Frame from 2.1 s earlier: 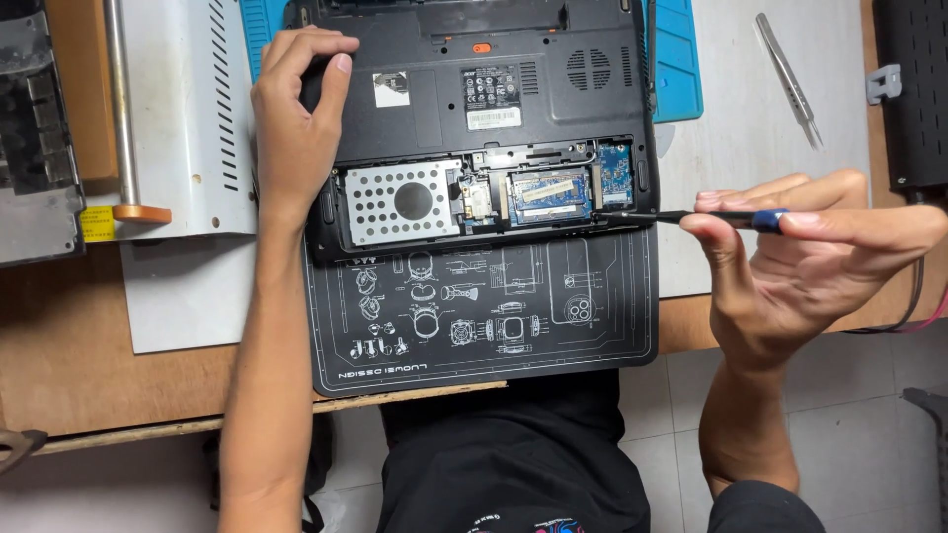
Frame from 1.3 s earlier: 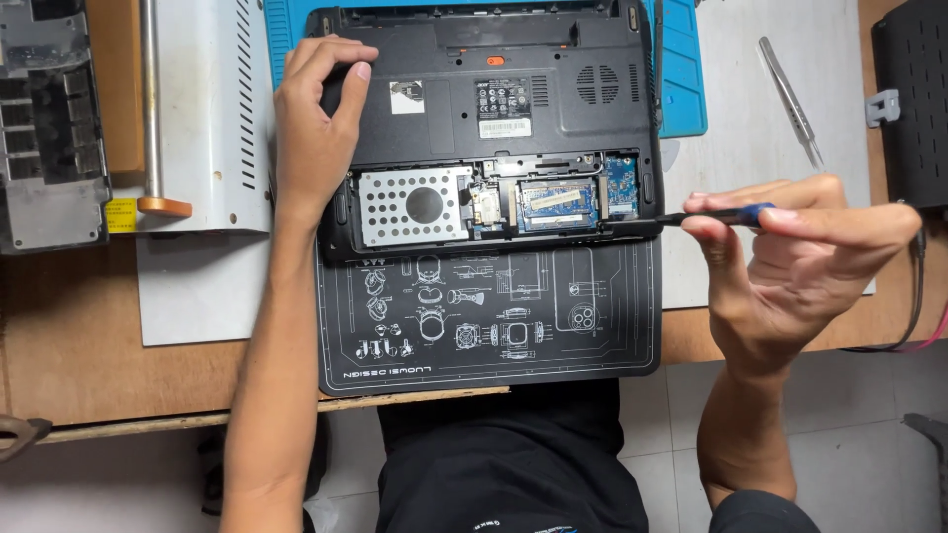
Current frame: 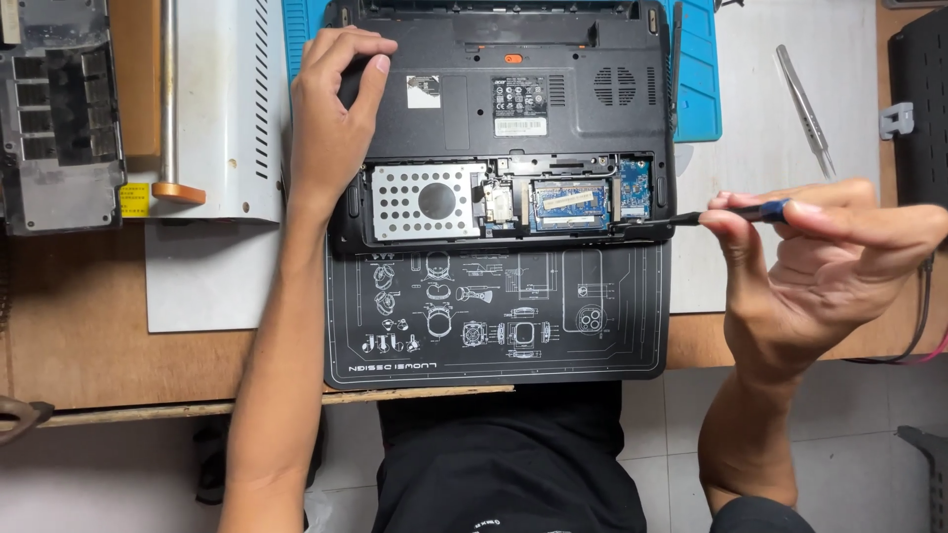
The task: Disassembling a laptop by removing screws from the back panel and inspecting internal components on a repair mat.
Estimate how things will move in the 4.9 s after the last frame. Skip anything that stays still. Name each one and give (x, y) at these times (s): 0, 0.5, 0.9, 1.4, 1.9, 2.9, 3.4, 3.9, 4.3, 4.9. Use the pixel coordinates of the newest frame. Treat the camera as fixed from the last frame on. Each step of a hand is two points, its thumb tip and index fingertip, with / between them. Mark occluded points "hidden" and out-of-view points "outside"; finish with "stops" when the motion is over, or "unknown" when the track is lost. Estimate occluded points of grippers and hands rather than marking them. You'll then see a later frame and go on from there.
black precision screwdriver with blue cap: (714, 216) (705, 200) (618, 231) (564, 229) (527, 222) (533, 206) (541, 224) (538, 213) (532, 196) (522, 220)
left hand: (379, 58)/(396, 53) (380, 59)/(397, 54) (380, 60)/(397, 56) (381, 61)/(397, 54) (382, 62)/(396, 53) (479, 166)/(511, 162) (524, 236)/(532, 229) (508, 221)/(531, 208) (506, 220)/(509, 230) (515, 250)/(511, 226)
right hand: (716, 204)/(805, 210) (692, 208)/(794, 199) (631, 228)/(717, 244) (582, 224)/(642, 234) (511, 246)/(570, 213) (525, 232)/(549, 201) (536, 252)/(524, 230) (533, 229)/(503, 214) (541, 229)/(512, 217) (530, 222)/(503, 226)

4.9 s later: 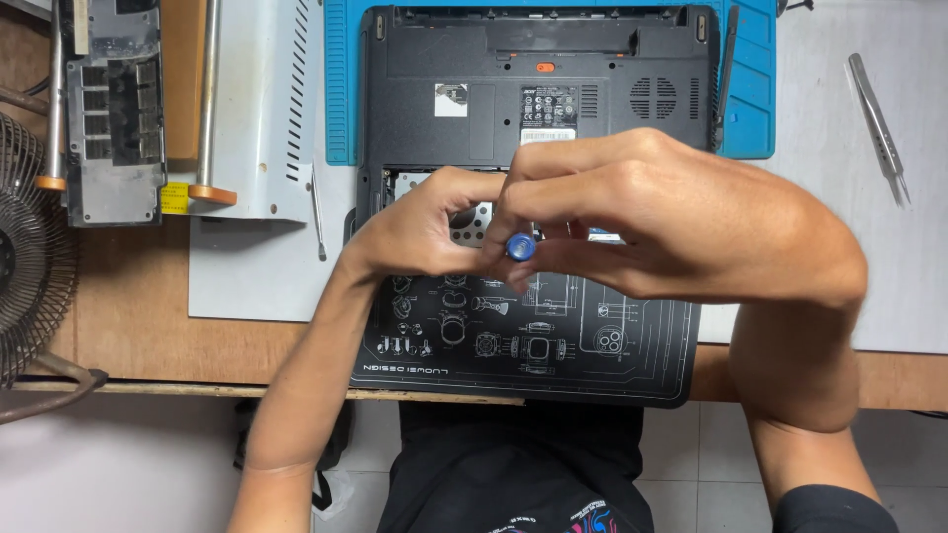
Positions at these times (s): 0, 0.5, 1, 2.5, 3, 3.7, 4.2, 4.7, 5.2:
black precision screwdriver with blue cap: (518, 249) (521, 239) (512, 223) (504, 203) (631, 109) (638, 104) (609, 112) (563, 134) (558, 135)
left hand: (524, 271)/(521, 246) (518, 270)/(518, 255) (510, 245)/(503, 250) (511, 237)/(511, 201) (516, 188)/(526, 176) (518, 191)/(527, 191) (523, 196)/(537, 192) (524, 197)/(532, 202) (522, 190)/(527, 193)
right hand: (527, 252)/(499, 254) (529, 248)/(499, 250) (524, 235)/(495, 231) (516, 222)/(495, 210) (591, 148)/(590, 115) (595, 144)/(598, 114) (582, 137)/(586, 105) (546, 156)/(542, 126) (539, 155)/(544, 129)

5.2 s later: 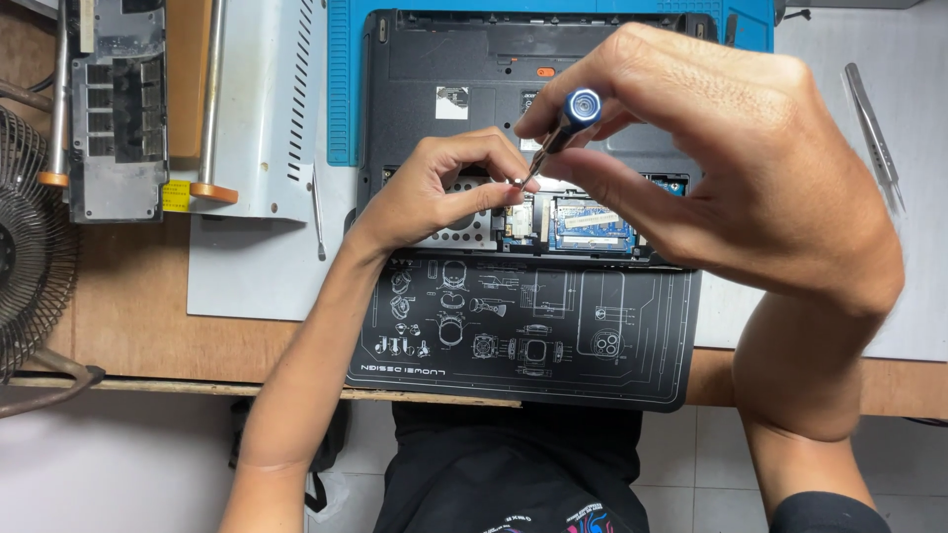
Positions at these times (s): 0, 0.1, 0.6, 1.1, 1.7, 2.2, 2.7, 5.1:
black precision screwdriver with blue cap: (560, 136) (559, 136) (566, 133) (564, 136) (578, 128) (595, 117) (589, 94) hidden
left hand: (523, 192)/(528, 195) (524, 191)/(532, 189) (522, 192)/(535, 185) (522, 193)/(537, 185) (521, 192)/(541, 180) (522, 190)/(543, 180) (494, 137)/(510, 137) (468, 109)/(481, 114)
right hand: (541, 156)/(547, 130) (543, 153)/(546, 128) (550, 149)/(552, 126) (548, 151)/(554, 128) (554, 136)/(570, 121) (583, 128)/(587, 117) (578, 93)/(586, 79) unknown

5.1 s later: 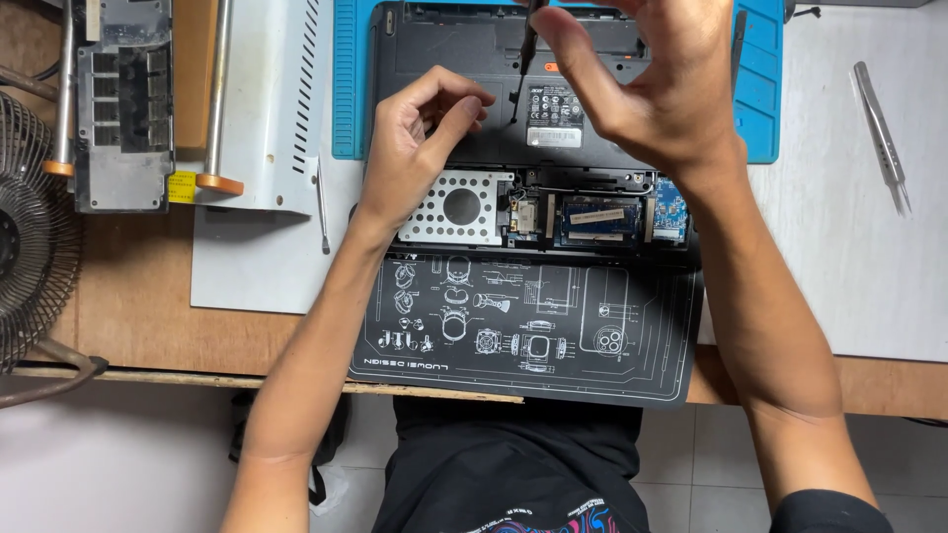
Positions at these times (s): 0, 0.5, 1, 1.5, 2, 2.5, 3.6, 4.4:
left hand: (478, 99)/(491, 105) (478, 101)/(492, 106) (481, 100)/(492, 106) (483, 104)/(494, 110) (485, 103)/(496, 111) (489, 107)/(499, 111) (502, 122)/(511, 123) (500, 118)/(505, 115)

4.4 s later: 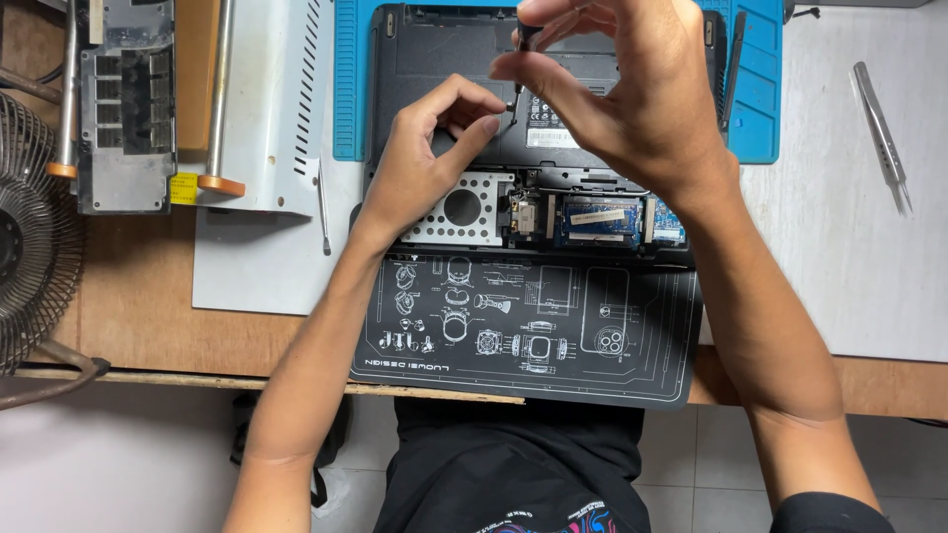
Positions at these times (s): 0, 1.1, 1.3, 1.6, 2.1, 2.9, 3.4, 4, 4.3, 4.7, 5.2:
black precision screwdriver with blue cap: (523, 59) (518, 50) (515, 52) (527, 59) (524, 50) (546, 58) (536, 54) (536, 208) (527, 208) (556, 185) (593, 71)
left hand: (501, 119)/(506, 115) (503, 121)/(511, 119) (501, 121)/(510, 120) (502, 123)/(510, 120) (503, 123)/(510, 120) (502, 120)/(511, 118) (500, 119)/(508, 119) (495, 117)/(506, 119) (495, 117)/(506, 118) (495, 114)/(506, 115) (367, 45)/(387, 54)
right hand: (494, 63)/(540, 5) (493, 75)/(529, 6) (496, 68)/(525, 7) (493, 68)/(552, 8) (507, 50)/(529, 24) (499, 74)/(550, 45) (511, 55)/(514, 40) (515, 245)/(518, 218) (521, 231)/(513, 221) (531, 214)/(529, 191) (547, 67)/(569, 60)

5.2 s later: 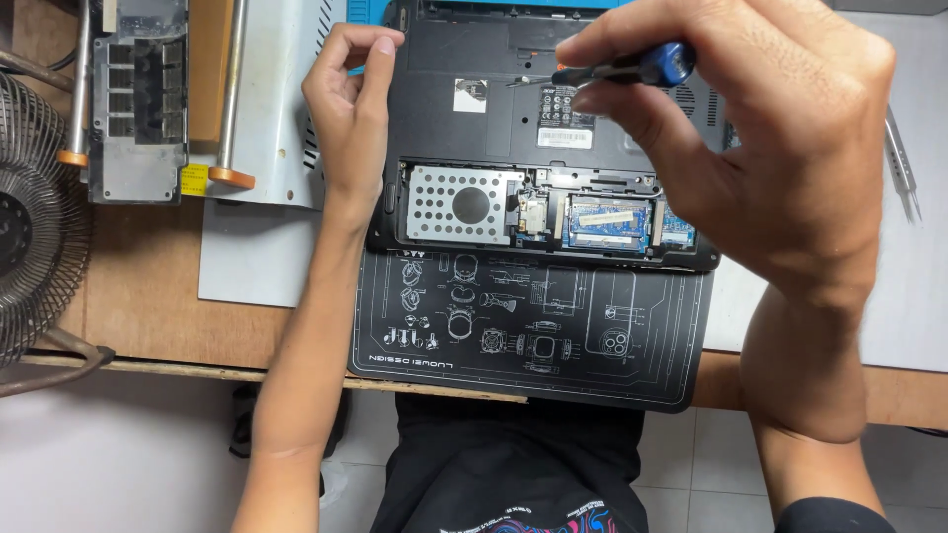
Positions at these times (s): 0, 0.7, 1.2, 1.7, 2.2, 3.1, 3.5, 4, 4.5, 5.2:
black precision screwdriver with blue cap: (610, 73) (592, 98) (606, 92) (569, 125) (416, 211) (306, 109) (326, 101) (325, 92) (338, 110) hidden
left hand: (380, 40)/(399, 50) (385, 51)/(398, 43) (389, 59)/(398, 34) (399, 65)/(409, 36) (381, 60)/(400, 39) (378, 51)/(392, 37) (371, 53)/(391, 30) (383, 68)/(397, 60) (394, 60)/(411, 40) (365, 84)/(379, 22)
right hand: (564, 67)/(586, 61) (545, 101)/(555, 88) (560, 90)/(576, 82) (519, 132)/(532, 120) (392, 229)/(392, 208) (290, 105)/(280, 96) (317, 115)/(333, 45) (337, 114)/(320, 49) (331, 133)/(321, 75) (320, 158)/(265, 119)

